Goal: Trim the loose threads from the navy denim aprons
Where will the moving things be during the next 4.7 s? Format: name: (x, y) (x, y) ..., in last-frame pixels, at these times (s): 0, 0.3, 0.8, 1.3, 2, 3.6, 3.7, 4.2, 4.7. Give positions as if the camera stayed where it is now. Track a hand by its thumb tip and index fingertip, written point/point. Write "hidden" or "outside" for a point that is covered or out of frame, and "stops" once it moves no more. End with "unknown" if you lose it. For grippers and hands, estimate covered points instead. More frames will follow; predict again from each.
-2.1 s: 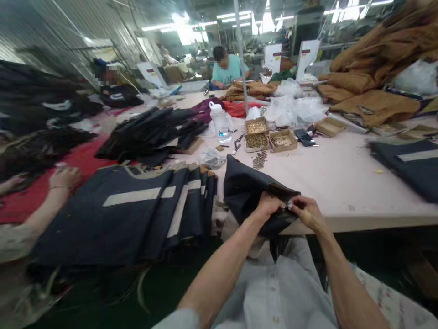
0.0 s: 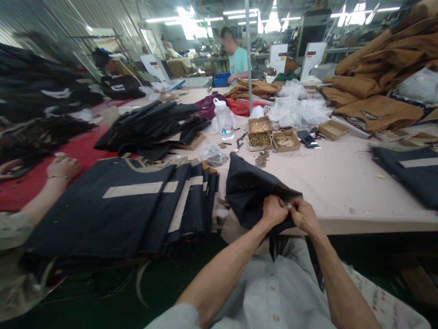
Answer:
left hand: (283, 207)/(283, 208) (283, 207)/(283, 207) (282, 207)/(283, 208) (284, 210)/(285, 208) (285, 206)/(284, 203) (273, 201)/(275, 200) (273, 202)/(275, 197) (271, 204)/(273, 199) (273, 207)/(274, 203)
right hand: (292, 208)/(290, 209) (293, 212)/(287, 204) (290, 207)/(288, 209) (291, 209)/(292, 210) (287, 207)/(288, 205) (284, 210)/(279, 203) stops

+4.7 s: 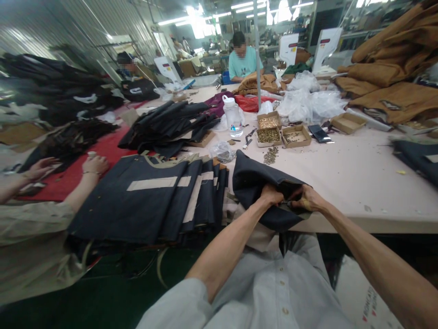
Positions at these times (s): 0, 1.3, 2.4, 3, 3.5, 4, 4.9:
right hand: (293, 204)/(290, 200) (292, 201)/(291, 198) (277, 155)/(275, 155) (279, 156)/(279, 157) (278, 157)/(280, 158) (297, 151)/(298, 157) (290, 204)/(286, 203)

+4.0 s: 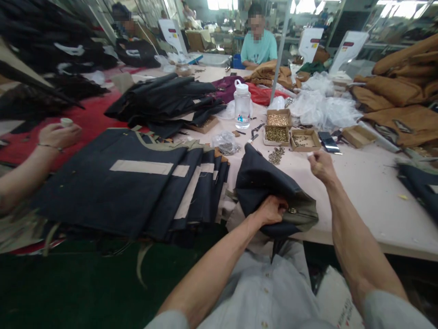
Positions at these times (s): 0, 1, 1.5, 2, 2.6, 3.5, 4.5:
navy denim apron: (271, 189) (267, 188) (265, 187) (266, 187) (267, 192) (273, 196) (295, 204)
left hand: (283, 212)/(289, 210) (280, 211)/(284, 207) (280, 209)/(284, 206) (279, 207)/(283, 203) (278, 228)/(274, 213) (267, 153)/(264, 148) (311, 169)/(312, 167)
right hand: (309, 157)/(309, 164) (292, 212)/(287, 210) (288, 207)/(291, 207) (286, 200)/(285, 198) (308, 198)/(308, 187) (302, 193)/(300, 190) (332, 166)/(326, 169)

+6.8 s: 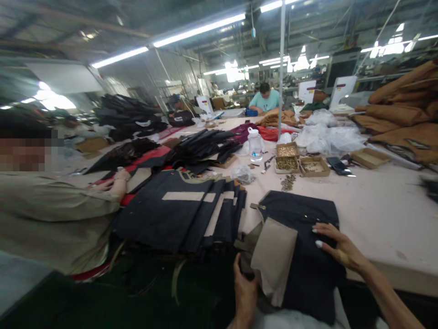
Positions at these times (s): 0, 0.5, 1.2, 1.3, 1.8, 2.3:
navy denim apron: (296, 249) (310, 226) (308, 208) (310, 207) (308, 211) (305, 211)
left hand: (257, 270)/(244, 257) (268, 195)/(259, 187) (303, 215)/(294, 199) (310, 217)/(301, 200) (309, 216)/(299, 201) (308, 188)/(303, 185)
right hand: (324, 249)/(318, 237) (334, 234)/(327, 233) (357, 198)/(342, 204) (354, 201)/(339, 201) (357, 202)/(339, 203) (335, 197)/(335, 199)

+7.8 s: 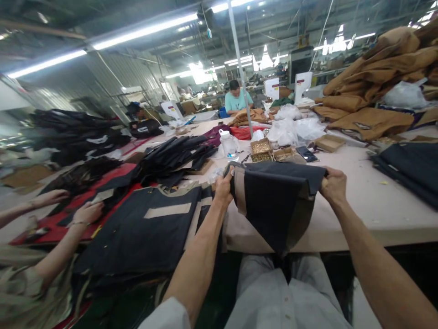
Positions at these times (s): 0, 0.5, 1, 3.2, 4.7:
navy denim apron: (275, 196) (272, 192) (267, 195) (258, 217) (262, 216)
left hand: (233, 168)/(234, 170) (225, 196)/(228, 194) (230, 202)/(232, 198) (272, 208)/(270, 212) (280, 210)/(281, 208)
right hand: (316, 174)/(314, 172) (305, 155)/(300, 152) (291, 157)/(289, 156) (282, 221)/(278, 207) (292, 213)/(291, 212)

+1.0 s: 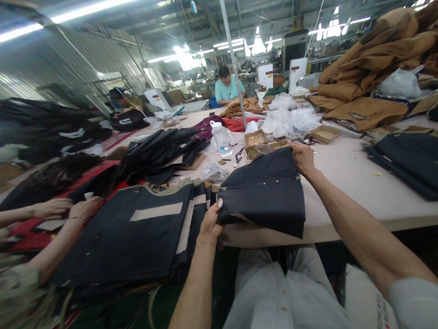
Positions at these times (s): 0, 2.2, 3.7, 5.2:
navy denim apron: (264, 192) (255, 216) (258, 213) (252, 217)
left hand: (224, 201)/(226, 197) (270, 206)/(267, 210) (277, 206)/(278, 204) (279, 204)/(276, 201)
right hand: (289, 151)/(286, 151) (279, 218)/(275, 204) (289, 208)/(288, 207) (293, 193)/(293, 193)

